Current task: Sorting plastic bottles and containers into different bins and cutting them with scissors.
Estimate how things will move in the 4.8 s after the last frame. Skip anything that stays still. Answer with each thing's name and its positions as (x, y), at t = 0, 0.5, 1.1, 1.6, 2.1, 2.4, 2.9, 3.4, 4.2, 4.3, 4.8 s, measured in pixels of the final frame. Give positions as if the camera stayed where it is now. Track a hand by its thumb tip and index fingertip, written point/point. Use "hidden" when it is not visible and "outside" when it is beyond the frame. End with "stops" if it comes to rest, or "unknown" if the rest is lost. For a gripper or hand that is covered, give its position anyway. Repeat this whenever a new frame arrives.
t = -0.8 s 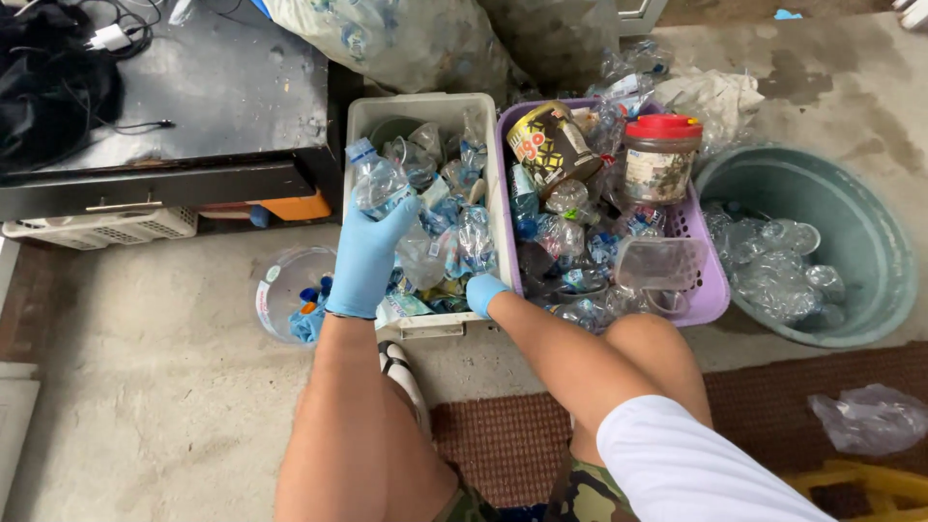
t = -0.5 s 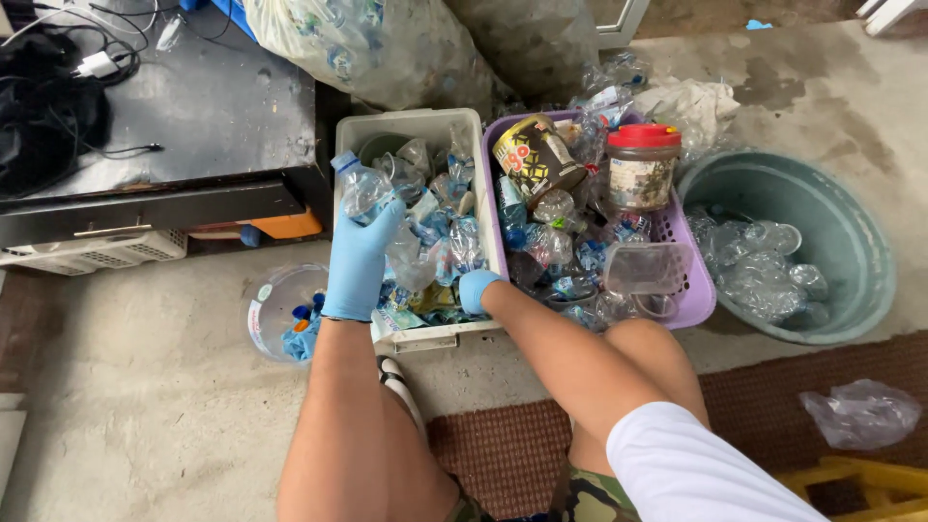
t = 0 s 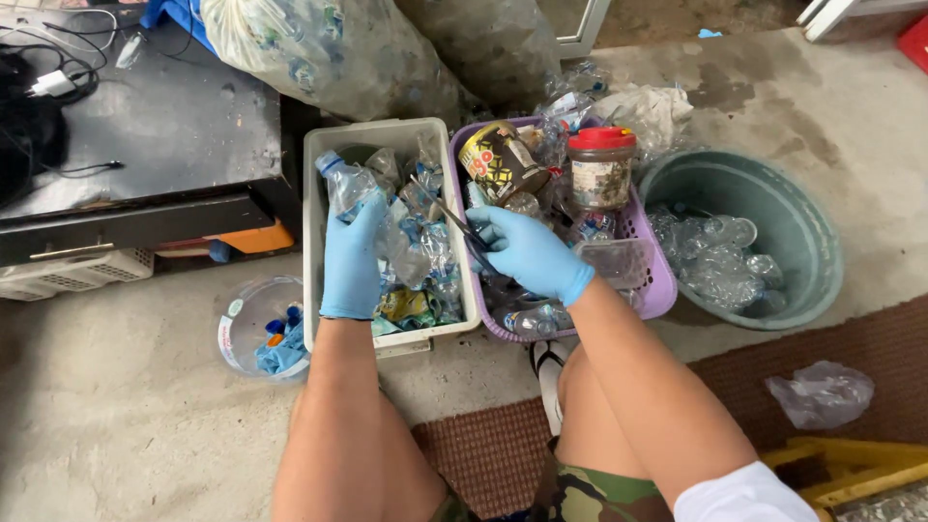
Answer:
clear plastic water bottle: (374, 220) (412, 211) (389, 218) (385, 224) (401, 227) (395, 228) (332, 221) (346, 218) (431, 216) stops
blue-handled scissors: (464, 229) (481, 255) (463, 280) (466, 281) (465, 283) (466, 284) (433, 294) (435, 297) stops
blue bottle label: hidden (406, 195) (383, 200) (385, 215) (403, 218) (396, 218) (320, 199) (340, 200) (424, 213) (430, 213) (433, 216)
left hand: (386, 191)/(352, 169) (382, 169)/(409, 173) (350, 189)/(384, 181) (353, 188)/(381, 170) (378, 217)/(398, 202) (370, 197)/(393, 182) (300, 205)/(302, 190) (324, 198)/(324, 182) (442, 220)/(387, 180) (446, 220)/(405, 207) (417, 210)/(409, 213)
right hand: (468, 259)/(463, 215) (490, 274)/(471, 259) (478, 303)/(462, 282) (482, 303)/(461, 284) (469, 312)/(458, 289) (464, 316)/(459, 290) (453, 307)/(452, 303) (445, 292)/(448, 297) (441, 234)/(449, 209) (449, 237)/(456, 213) (450, 240)/(458, 216)

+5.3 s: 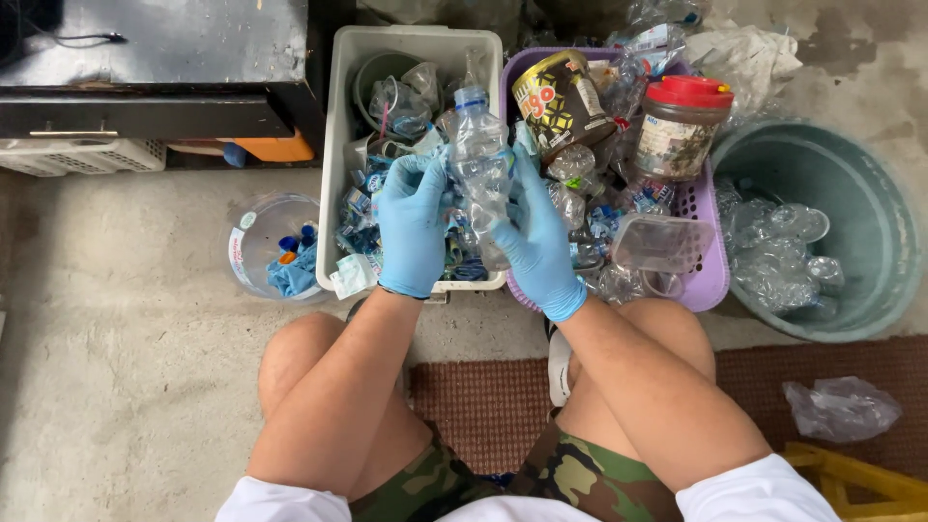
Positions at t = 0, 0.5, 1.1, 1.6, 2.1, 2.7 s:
clear plastic water bottle: (483, 177) (485, 184) (488, 180) (479, 178) (468, 169) (534, 132)
blue bottle label: (439, 157) (452, 173) (434, 155) (428, 154) (427, 168) (379, 183)
left hand: (446, 152)/(438, 171) (448, 159)/(449, 155) (450, 159)/(435, 157) (460, 152)/(456, 133) (459, 160)/(459, 156) (412, 193)/(402, 189)
right hand: (492, 219)/(518, 143) (485, 203)/(511, 148) (508, 201)/(499, 154) (503, 199)/(501, 177) (457, 223)/(492, 159) (517, 170)/(544, 140)

